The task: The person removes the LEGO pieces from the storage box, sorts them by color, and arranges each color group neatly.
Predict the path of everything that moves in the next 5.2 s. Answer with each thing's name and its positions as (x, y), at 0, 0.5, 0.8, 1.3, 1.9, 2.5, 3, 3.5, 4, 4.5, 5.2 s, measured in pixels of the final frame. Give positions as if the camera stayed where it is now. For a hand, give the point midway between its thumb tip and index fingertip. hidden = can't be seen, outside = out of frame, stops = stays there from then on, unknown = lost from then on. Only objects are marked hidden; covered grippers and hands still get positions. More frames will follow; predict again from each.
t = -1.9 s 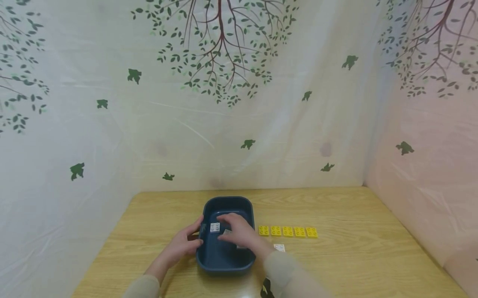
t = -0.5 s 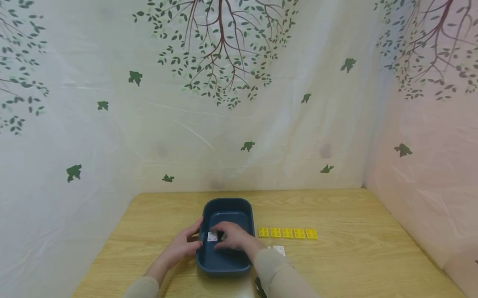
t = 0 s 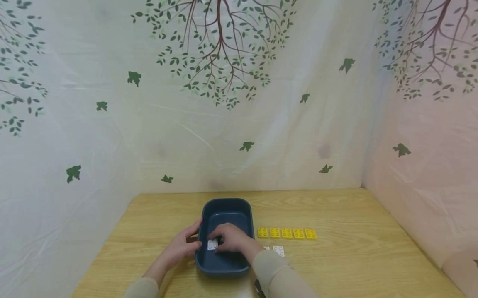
white square LEGO brick: (213, 244) (213, 242) (214, 236) (234, 230) (272, 237) (288, 246) (290, 248) (290, 249) (290, 250) (292, 258) (292, 258)
right hand: (212, 245) (213, 242) (213, 237) (234, 230) (271, 237) (287, 245) (289, 248) (289, 249) (289, 251) (287, 242) (246, 238)

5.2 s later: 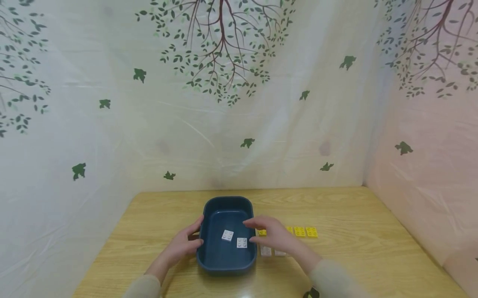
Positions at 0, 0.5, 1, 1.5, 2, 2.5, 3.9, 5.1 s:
white square LEGO brick: (228, 235) (228, 235) (228, 235) (220, 234) (217, 236) (217, 239) (264, 236) (300, 242)
right hand: (247, 231) (226, 235) (219, 235) (217, 232) (216, 237) (216, 241) (264, 236) (298, 244)

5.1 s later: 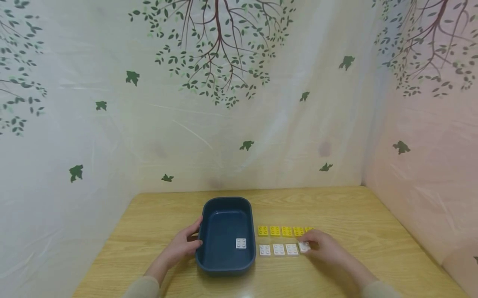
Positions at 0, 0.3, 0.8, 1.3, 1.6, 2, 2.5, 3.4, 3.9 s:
white square LEGO brick: (240, 243) (240, 243) (240, 243) (240, 243) (240, 243) (240, 243) (240, 243) (234, 258) (233, 255)
right hand: (301, 247) (302, 250) (303, 251) (282, 236) (264, 234) (240, 239) (229, 241) (225, 248) (230, 252)

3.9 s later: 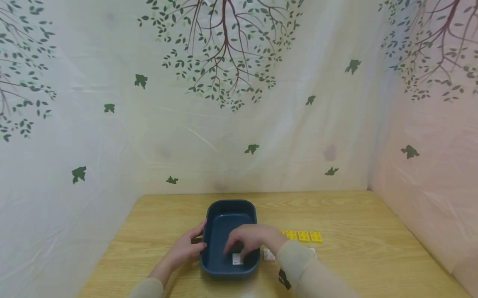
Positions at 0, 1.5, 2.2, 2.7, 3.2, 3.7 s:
white square LEGO brick: (238, 259) (239, 263) (235, 262) (239, 243) (267, 234) (297, 241)
right hand: (234, 256) (238, 264) (236, 263) (239, 243) (267, 235) (297, 242)

